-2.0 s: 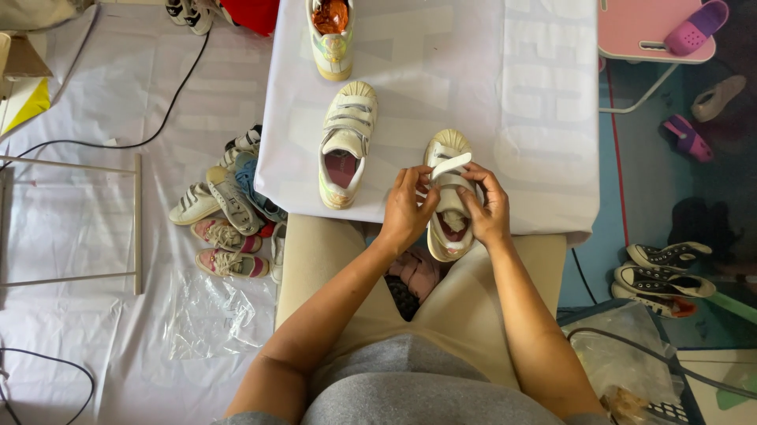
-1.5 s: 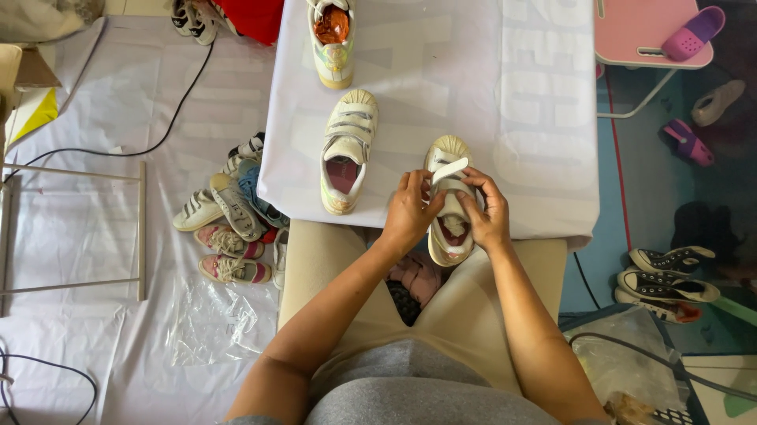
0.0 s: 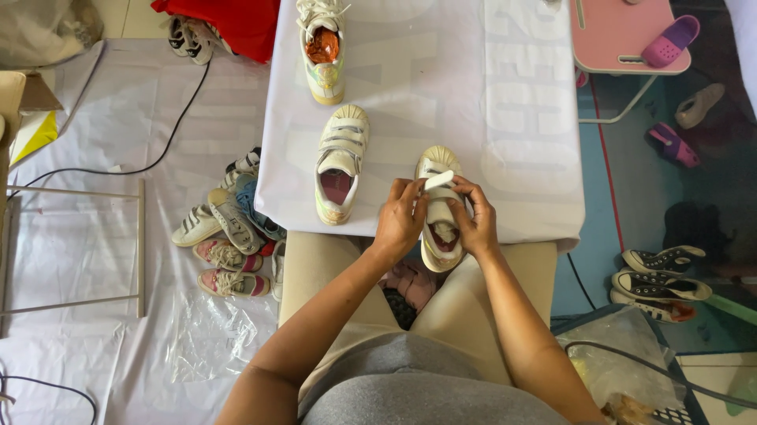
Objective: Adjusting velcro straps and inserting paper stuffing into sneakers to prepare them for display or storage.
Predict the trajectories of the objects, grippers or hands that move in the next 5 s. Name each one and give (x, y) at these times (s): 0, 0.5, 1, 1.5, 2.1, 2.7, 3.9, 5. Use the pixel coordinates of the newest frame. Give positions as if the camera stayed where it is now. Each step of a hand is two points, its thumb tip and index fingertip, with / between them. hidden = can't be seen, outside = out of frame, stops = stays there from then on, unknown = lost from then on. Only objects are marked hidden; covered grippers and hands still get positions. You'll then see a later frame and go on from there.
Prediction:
left hand: (425, 197)/(424, 182) (456, 201)/(463, 180) (449, 204)/(461, 182) (445, 200)/(454, 174) (445, 199)/(449, 186) (445, 198)/(447, 184) (445, 197)/(448, 189) (447, 202)/(445, 191)
right hand: (449, 199)/(452, 191) (453, 202)/(452, 185) (453, 206)/(477, 177) (460, 195)/(459, 187) (471, 192)/(469, 185) (456, 199)/(458, 194) (456, 201)/(459, 205) (451, 212)/(458, 203)

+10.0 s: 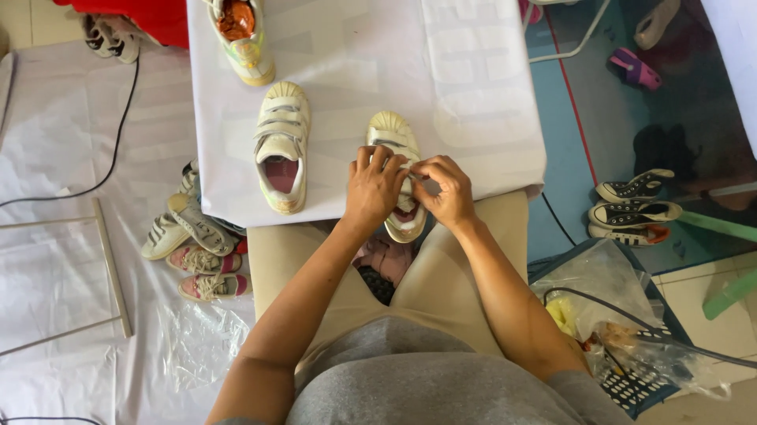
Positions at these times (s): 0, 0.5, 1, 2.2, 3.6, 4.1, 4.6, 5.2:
left hand: (408, 172)/(403, 164) (390, 179)/(370, 155) (389, 186)/(363, 151) (405, 174)/(408, 169) (406, 208)/(404, 184) (403, 199)/(398, 186) (407, 203)/(398, 189) (411, 190)/(399, 182)
right hand: (412, 178)/(413, 173) (413, 174)/(411, 165) (408, 192)/(411, 151) (415, 197)/(411, 157) (416, 192)/(417, 160) (414, 190)/(416, 160) (415, 189)/(416, 160) (418, 179)/(414, 150)

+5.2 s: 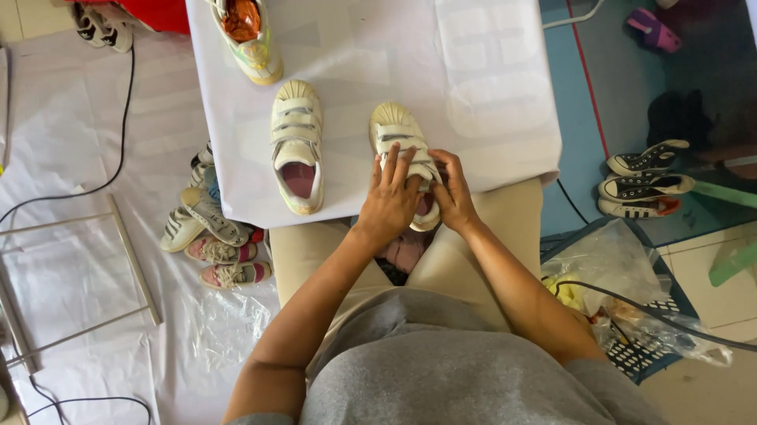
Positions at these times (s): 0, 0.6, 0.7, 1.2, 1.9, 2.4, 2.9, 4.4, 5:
white velcro sneaker: (405, 164) (406, 155) (406, 154) (406, 155) (408, 163) (403, 145) stops
white velcro sneaker: (297, 145) (297, 145) (297, 145) (297, 145) (303, 153) (354, 155) (362, 149) stops
left hand: (424, 192)/(412, 184) (417, 187)/(415, 176) (417, 187)/(414, 176) (287, 176)/(246, 142) (298, 184)/(283, 154) (348, 189)/(335, 157) (356, 190)/(343, 153) stops
right hand: (431, 182)/(427, 152) (435, 180)/(430, 150) (436, 179)/(430, 151) (433, 180)/(430, 149) (434, 185)/(432, 154) (426, 170)/(421, 133) (430, 171)/(426, 134) stops

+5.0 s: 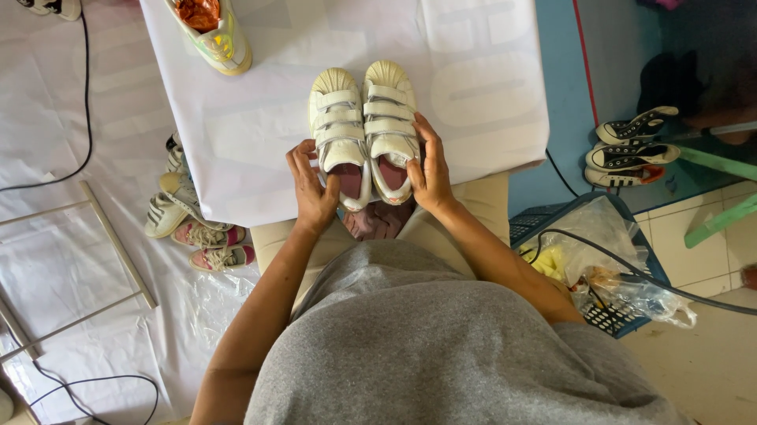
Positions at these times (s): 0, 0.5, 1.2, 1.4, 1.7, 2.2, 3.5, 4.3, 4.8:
left hand: (334, 179)/(318, 143) (335, 178)/(318, 143) (380, 178)/(376, 156) (382, 178)/(375, 149) (381, 178)/(376, 151) (382, 177)/(378, 156) (410, 190)/(387, 155) (411, 169)/(386, 150) (436, 141)/(412, 139)
right hand: (412, 159)/(411, 122) (409, 164)/(407, 150) (403, 176)/(406, 165) (405, 174)/(411, 167) (406, 172)/(411, 168) (405, 173)/(412, 169) (406, 164)/(416, 141) (405, 150)/(417, 142) (430, 164)/(428, 152)

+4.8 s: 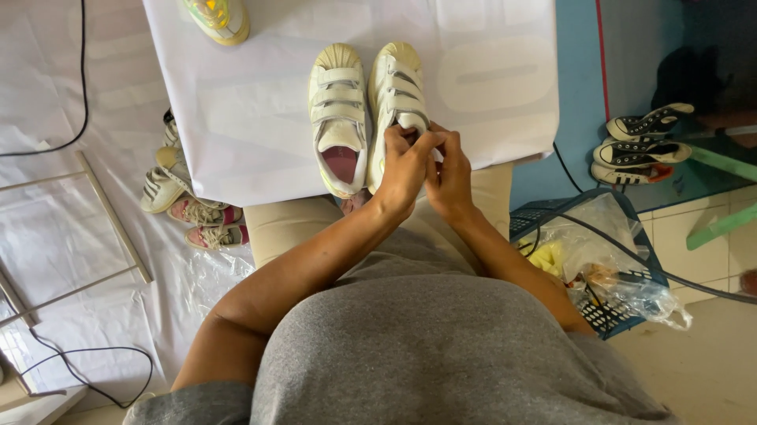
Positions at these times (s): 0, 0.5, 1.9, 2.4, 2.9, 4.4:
white velcro sneaker: (397, 116) (423, 117) (428, 145) (423, 148) stops
left hand: (438, 127)/(414, 125) (433, 121)/(415, 120) (421, 139)/(418, 160) (434, 128)/(430, 153) (441, 147)/(421, 170) (420, 164)/(416, 147)
right hand: (432, 152)/(430, 139) (410, 182)/(423, 167) (428, 170)/(438, 114) (419, 186)/(425, 106) (419, 173)/(430, 133) (421, 174)/(436, 133)

